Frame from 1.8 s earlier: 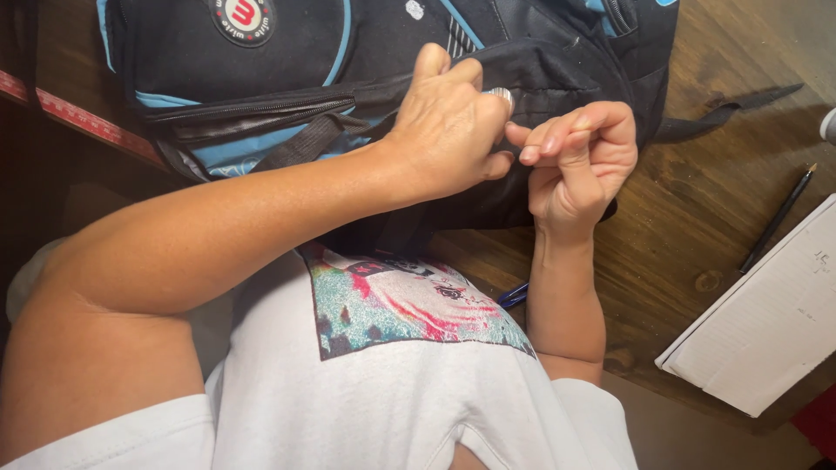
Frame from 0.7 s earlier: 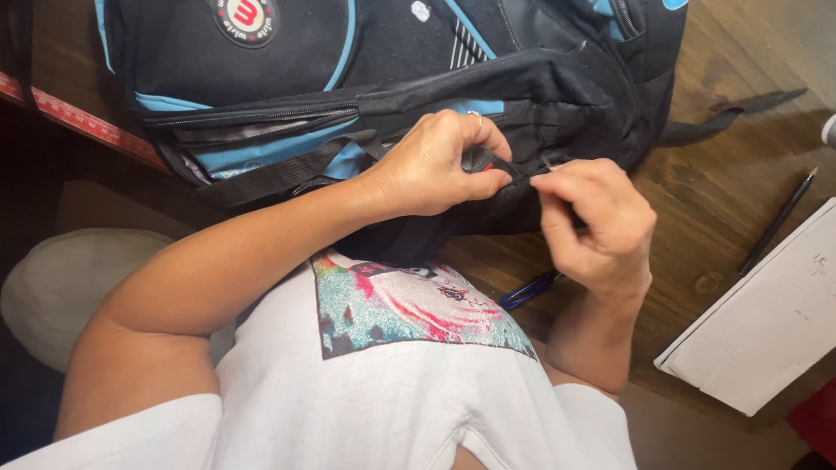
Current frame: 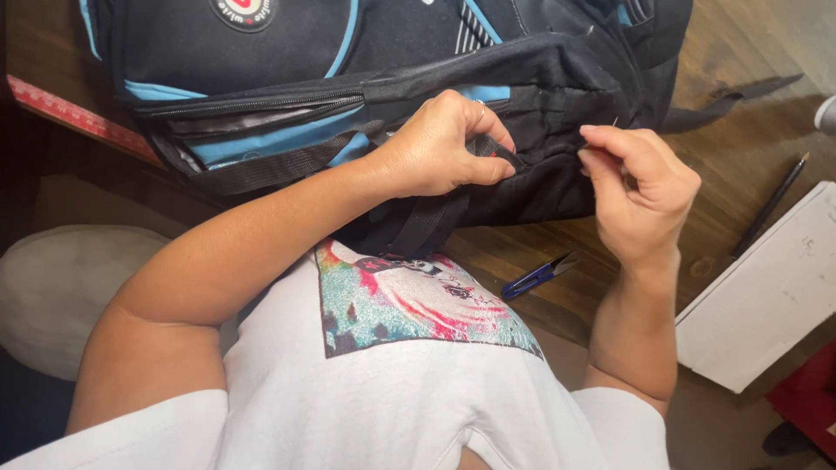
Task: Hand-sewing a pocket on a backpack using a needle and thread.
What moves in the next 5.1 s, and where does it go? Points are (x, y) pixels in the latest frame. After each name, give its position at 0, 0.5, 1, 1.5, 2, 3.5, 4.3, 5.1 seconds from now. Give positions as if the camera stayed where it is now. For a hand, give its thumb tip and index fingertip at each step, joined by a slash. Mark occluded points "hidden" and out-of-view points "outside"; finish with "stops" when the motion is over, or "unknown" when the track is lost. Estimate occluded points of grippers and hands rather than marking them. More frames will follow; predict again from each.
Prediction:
sewing needle with thread: (601, 131) (576, 115) hidden hidden hidden hidden hidden (558, 166)
blue thread snips: (537, 277) (537, 277) (559, 266) (588, 163) (536, 157) (508, 163) (521, 165) (619, 262)
left hand: (510, 171)/(507, 159) (508, 167)/(505, 157) (501, 172)/(513, 158) (504, 172)/(503, 166) (502, 175)/(502, 164) (485, 181)/(511, 175) (486, 181)/(511, 172) (495, 187)/(507, 178)
right hand: (589, 141)/(587, 135) (582, 124)/(597, 123) (548, 285)/(562, 279) (589, 186)/(581, 144) (568, 144)/(607, 137) (537, 144)/(536, 151) (553, 146)/(564, 156) (622, 247)/(623, 249)

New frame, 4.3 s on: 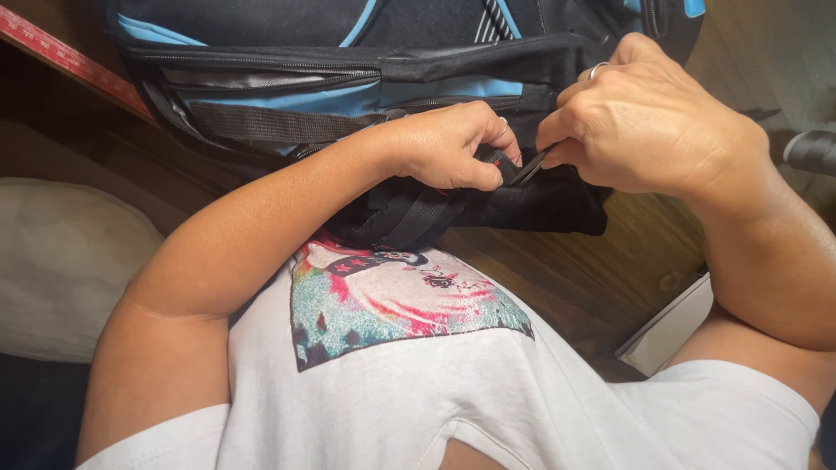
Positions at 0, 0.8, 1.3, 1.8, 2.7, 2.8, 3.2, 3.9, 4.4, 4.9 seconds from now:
sewing needle with thread: hidden (559, 172) (559, 172) (549, 187) (570, 125) (578, 124) (540, 208) (553, 227) (531, 206) (537, 220)
blue thread snips: (532, 167) (600, 270) hidden hidden hidden hidden hidden hidden hidden hidden
left hand: (491, 180)/(514, 174) (497, 187)/(509, 179) (507, 207)/(524, 185) (505, 224)/(513, 193) (500, 238)/(513, 194) (504, 223)/(512, 192) (505, 221)/(510, 198) (500, 221)/(496, 192) (499, 214)/(501, 203) (501, 212)/(504, 201)
right hand: (557, 153)/(566, 163) (602, 258)/(602, 260) (545, 208)/(571, 173) (562, 201)/(562, 195) (575, 122)/(580, 131) (585, 124)/(588, 126) (564, 202)/(554, 203) (568, 226)/(576, 233) (552, 209)/(545, 214) (556, 219)/(546, 225)

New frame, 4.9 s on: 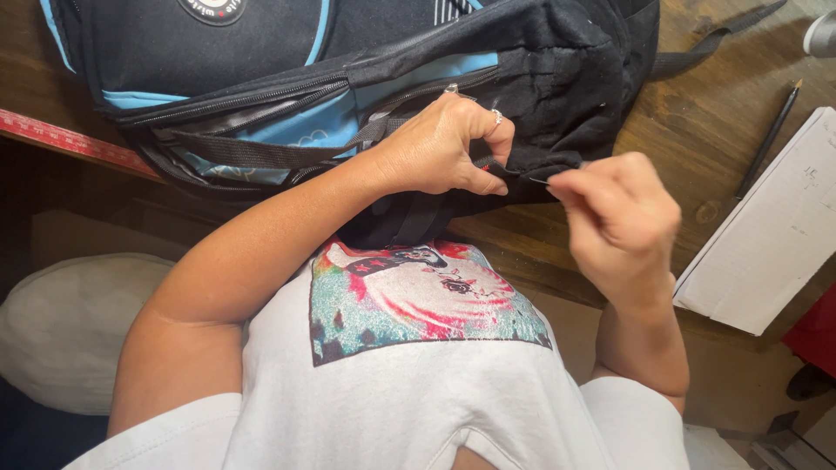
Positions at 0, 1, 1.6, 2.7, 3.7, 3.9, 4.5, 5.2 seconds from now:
black and blue backpack: (363, 70) (364, 71) (363, 71) (361, 74) (366, 79) (367, 79) (368, 85) (371, 89)
sewing needle with thread: (539, 181) (533, 173) (530, 169) (524, 165) (522, 165) (515, 165) hidden hidden
left hand: (501, 182)/(500, 170) (505, 183)/(505, 171) (505, 184)/(515, 168) (503, 191)/(486, 159) (473, 178)/(479, 182) (473, 176)/(478, 179) (476, 177)/(475, 183) (482, 179)/(474, 185)
right hand: (558, 175)/(549, 183) (555, 171)/(544, 180) (537, 160)/(541, 168) (532, 162)/(538, 159) (528, 161)/(539, 164) (529, 165)/(525, 157) (517, 165)/(524, 176) (520, 186)/(522, 184)

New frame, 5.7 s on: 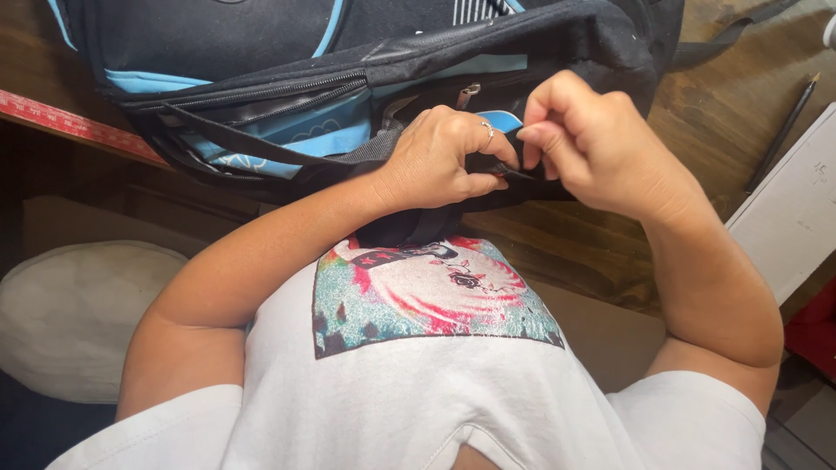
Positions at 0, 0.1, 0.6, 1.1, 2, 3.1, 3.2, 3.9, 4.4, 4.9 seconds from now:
sewing needle with thread: (516, 133) (520, 130) (553, 95) (582, 139) (586, 143) (565, 147) (554, 133) (562, 173) (556, 155) (578, 139)
left hand: (505, 185)/(514, 164) (507, 183)/(517, 164) (514, 174)/(512, 163) (503, 170)/(501, 151) (529, 169)/(527, 143) (518, 199)/(510, 163) (518, 191)/(510, 167) (523, 167)/(505, 157) (526, 165)/(519, 173) (519, 171)/(507, 169)
right hand: (535, 128)/(537, 132) (531, 124)/(540, 126) (557, 91)/(559, 93) (598, 131)/(595, 133) (600, 145)/(595, 143) (570, 139)/(575, 139) (562, 125)/(566, 125) (582, 160)/(575, 173) (536, 175)/(548, 171) (535, 178)/(567, 161)

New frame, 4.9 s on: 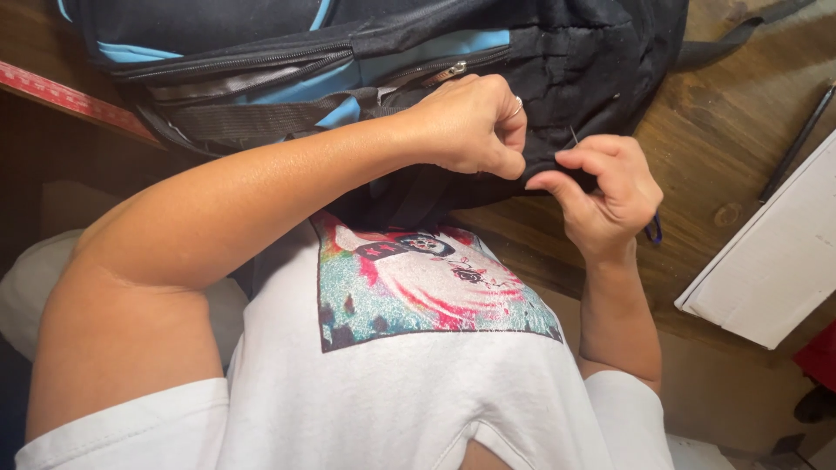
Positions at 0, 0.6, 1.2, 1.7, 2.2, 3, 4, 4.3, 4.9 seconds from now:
sewing needle with thread: (573, 136) (584, 141) (547, 137) (547, 135) (563, 130) (560, 141) (531, 110) (550, 119) (544, 160)
left hand: (512, 168)/(500, 165) (520, 167)/(503, 162) (496, 177)/(509, 167) (513, 167)/(515, 161) (527, 141)/(522, 146) (518, 171)/(519, 164) (520, 187)/(520, 155) (516, 182)/(516, 152) (521, 177)/(512, 161)
right hand: (528, 175)/(562, 158) (546, 171)/(573, 167) (514, 183)/(541, 147) (523, 165)/(545, 150) (535, 154)/(558, 144) (534, 167)/(557, 160) (554, 98)/(554, 105) (562, 115)/(558, 111) (583, 141)/(564, 149)

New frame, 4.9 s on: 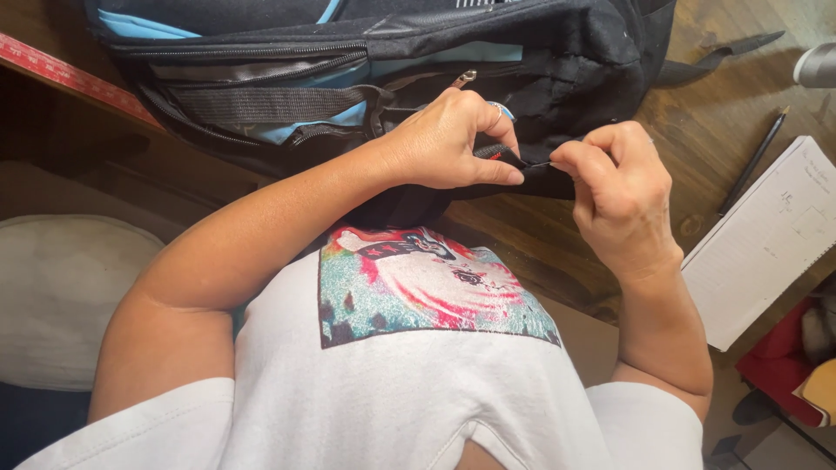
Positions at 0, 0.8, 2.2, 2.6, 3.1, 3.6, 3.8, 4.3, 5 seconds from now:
sewing needle with thread: (543, 163) (538, 162) (533, 170) (536, 169) (531, 170) (534, 168) (536, 170) (526, 170) (518, 162)
left hand: (519, 178)/(511, 163) (499, 161)/(505, 159) (500, 163)/(512, 155) (499, 163)/(513, 156) (499, 163)/(512, 155) (508, 167)/(505, 168) (507, 163)/(510, 166) (511, 162)/(511, 166) (500, 156)/(507, 153)
right hand: (581, 147)/(563, 154) (604, 177)/(559, 162) (564, 157)/(550, 168) (572, 156)/(554, 165) (560, 155)/(547, 166) (559, 157)/(551, 170) (570, 162)/(554, 172) (535, 155)/(546, 166) (510, 172)/(515, 169)

